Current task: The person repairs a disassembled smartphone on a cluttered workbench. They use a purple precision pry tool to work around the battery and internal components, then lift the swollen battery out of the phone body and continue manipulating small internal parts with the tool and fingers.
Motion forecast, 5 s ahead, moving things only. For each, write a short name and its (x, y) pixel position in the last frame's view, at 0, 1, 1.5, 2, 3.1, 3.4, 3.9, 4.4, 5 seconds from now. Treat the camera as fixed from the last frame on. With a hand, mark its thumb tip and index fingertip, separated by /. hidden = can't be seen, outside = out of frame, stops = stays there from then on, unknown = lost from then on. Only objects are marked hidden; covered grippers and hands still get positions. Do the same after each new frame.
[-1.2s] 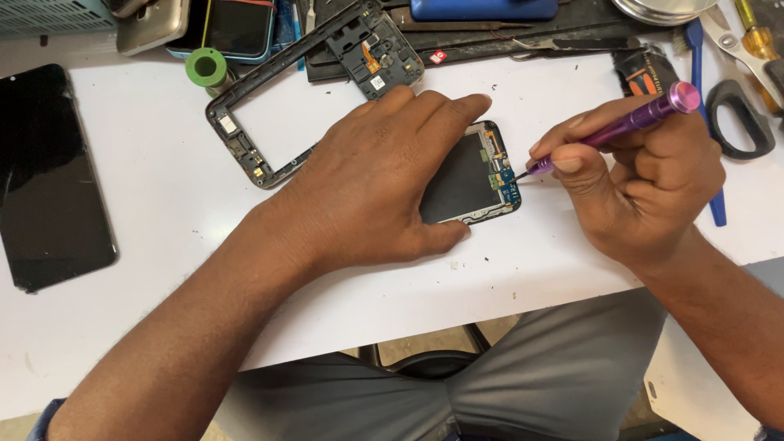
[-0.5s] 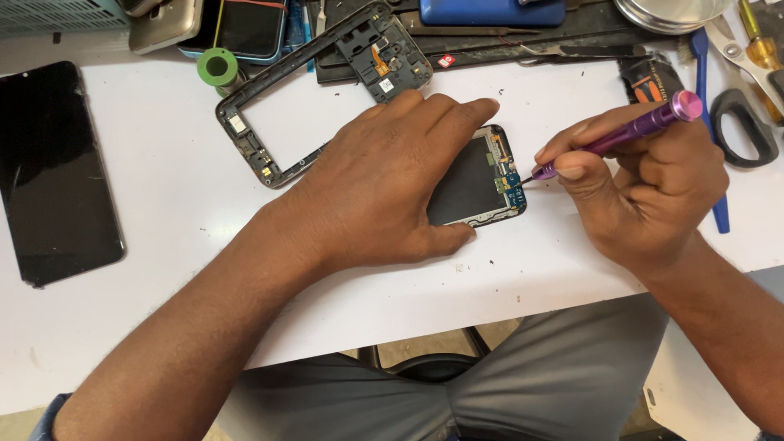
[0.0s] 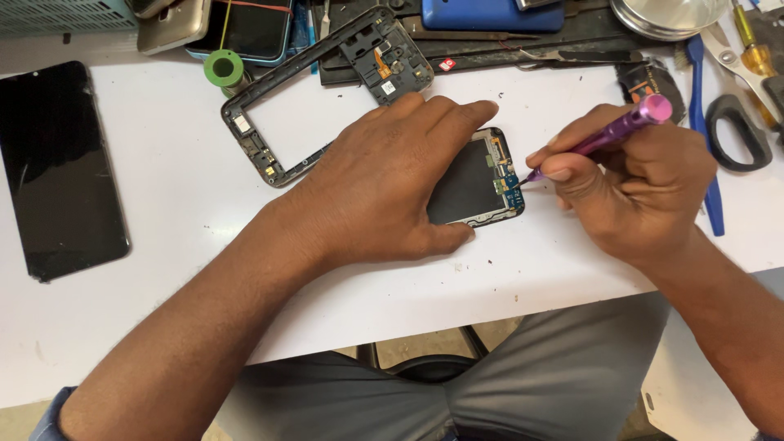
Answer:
purple precision screwdriver: (600, 141) (577, 127) (578, 125) (585, 124) (603, 128) (591, 120) (596, 125) (629, 116) (683, 98)
left hand: (460, 235)/(485, 105) (537, 176)/(557, 121) (543, 178)/(564, 74) (534, 175)/(550, 44) (544, 177)/(553, 57) (543, 172)/(559, 52) (539, 177)/(556, 70) (496, 193)/(513, 168) (529, 203)/(528, 195)
right hand: (550, 163)/(549, 159) (566, 144)/(545, 131) (576, 145)/(558, 130) (587, 140)/(563, 122) (574, 139)/(590, 111) (586, 142)/(583, 106) (569, 146)/(570, 119) (621, 124)/(601, 122) (687, 89)/(668, 103)

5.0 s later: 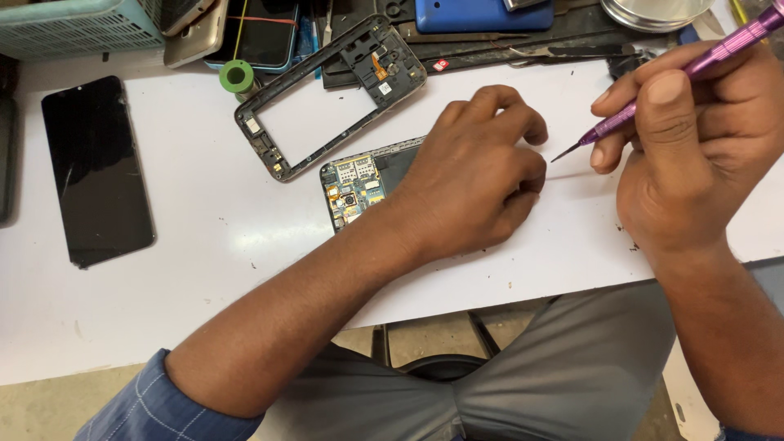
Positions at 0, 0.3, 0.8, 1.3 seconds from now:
left hand: (527, 197)/(527, 189) (525, 139)/(512, 121) (417, 35)/(409, 39) outside
right hand: (668, 77)/(656, 92) (679, 69)/(665, 87) (672, 69)/(660, 87) (675, 61)/(661, 85)

